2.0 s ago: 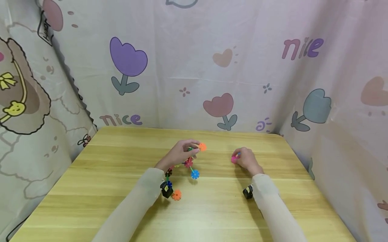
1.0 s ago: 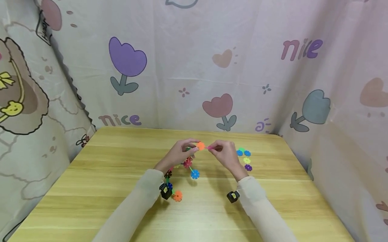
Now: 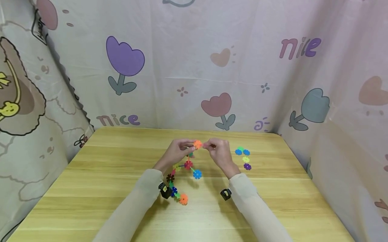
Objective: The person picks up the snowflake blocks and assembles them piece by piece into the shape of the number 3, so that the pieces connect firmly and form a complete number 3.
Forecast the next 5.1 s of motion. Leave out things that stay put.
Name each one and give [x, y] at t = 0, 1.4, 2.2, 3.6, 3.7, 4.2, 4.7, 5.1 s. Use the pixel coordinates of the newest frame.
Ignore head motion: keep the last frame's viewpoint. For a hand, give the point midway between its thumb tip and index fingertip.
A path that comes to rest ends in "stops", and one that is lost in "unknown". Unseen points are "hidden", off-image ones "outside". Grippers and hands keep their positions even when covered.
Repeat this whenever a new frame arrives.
pink snowflake block: [204, 145] [199, 140] [192, 141] [196, 144] stops
purple snowflake block: [247, 167] hidden [246, 166] [243, 168] [243, 168] [227, 156] [209, 145] [205, 143]
left hand: [192, 146] [190, 142] [183, 144] [186, 147] stops
right hand: [200, 147] [227, 152] [243, 168] [242, 169] [240, 168] [224, 155] [205, 144] [201, 143]

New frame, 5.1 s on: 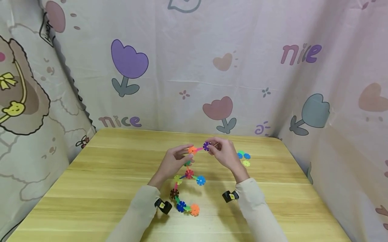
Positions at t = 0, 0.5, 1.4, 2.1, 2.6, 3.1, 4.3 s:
purple snowflake block: [207, 146] [204, 147] [202, 145] [200, 146] [195, 143] [192, 145] [194, 146]
blue snowflake block: [239, 156] [239, 156] [239, 156] [239, 156] [239, 156] [238, 155] [229, 152]
right hand: [202, 145] [200, 147] [198, 144] [206, 143] [230, 146] [233, 155] [225, 152]

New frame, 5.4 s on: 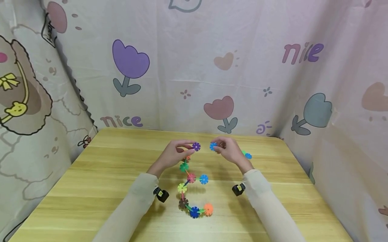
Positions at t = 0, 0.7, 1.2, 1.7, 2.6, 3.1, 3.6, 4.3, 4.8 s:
blue snowflake block: [213, 146] [206, 146] [205, 147] [204, 145] [204, 146] [205, 145] [204, 146] stops
right hand: [209, 147] [203, 148] [202, 150] [201, 148] [201, 148] [200, 147] [202, 148] [238, 156] [244, 166]

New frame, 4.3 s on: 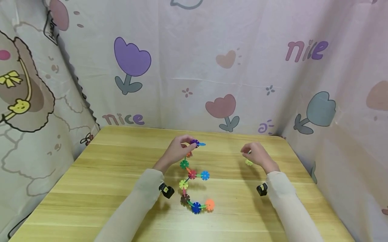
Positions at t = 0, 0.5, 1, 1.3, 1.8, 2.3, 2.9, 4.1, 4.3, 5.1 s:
yellow snowflake block: [249, 163] [249, 162] [243, 162] [234, 156] [218, 147] [211, 146] [209, 145] [208, 143] [207, 143] [205, 142]
right hand: [239, 154] [245, 164] [241, 164] [230, 157] [215, 147] [208, 145] [206, 145] [215, 140] [227, 140] [246, 155]

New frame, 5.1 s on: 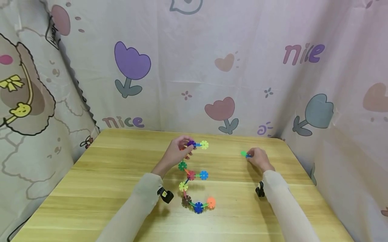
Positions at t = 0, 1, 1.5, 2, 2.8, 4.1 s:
blue snowflake block: [249, 156] [223, 147] [214, 149] [213, 148] [209, 148] [210, 146]
right hand: [245, 158] [219, 150] [209, 153] [207, 152] [204, 151] [205, 149]

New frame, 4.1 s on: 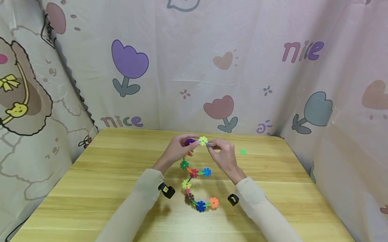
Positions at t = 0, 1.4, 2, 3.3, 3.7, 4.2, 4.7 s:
purple snowflake block: [190, 143] [187, 143] [186, 143] [187, 143] [187, 143] [183, 144] [172, 145]
blue snowflake block: [196, 141] hidden hidden hidden hidden hidden [177, 141]
yellow snowflake block: [203, 141] [199, 142] [198, 142] [200, 141] [200, 139] [196, 139] [182, 137]
blue snowflake block: [209, 145] [205, 146] [204, 147] [206, 144] [205, 143] [202, 141] [188, 137]
green snowflake block: [243, 152] [242, 153] [238, 157] [211, 147] [209, 146] [207, 143] [194, 137]
left hand: [196, 142] [192, 142] [192, 142] [194, 141] [193, 141] [190, 138] [176, 137]
right hand: [204, 148] [238, 155] [233, 159] [208, 146] [207, 146] [207, 143] [201, 172]

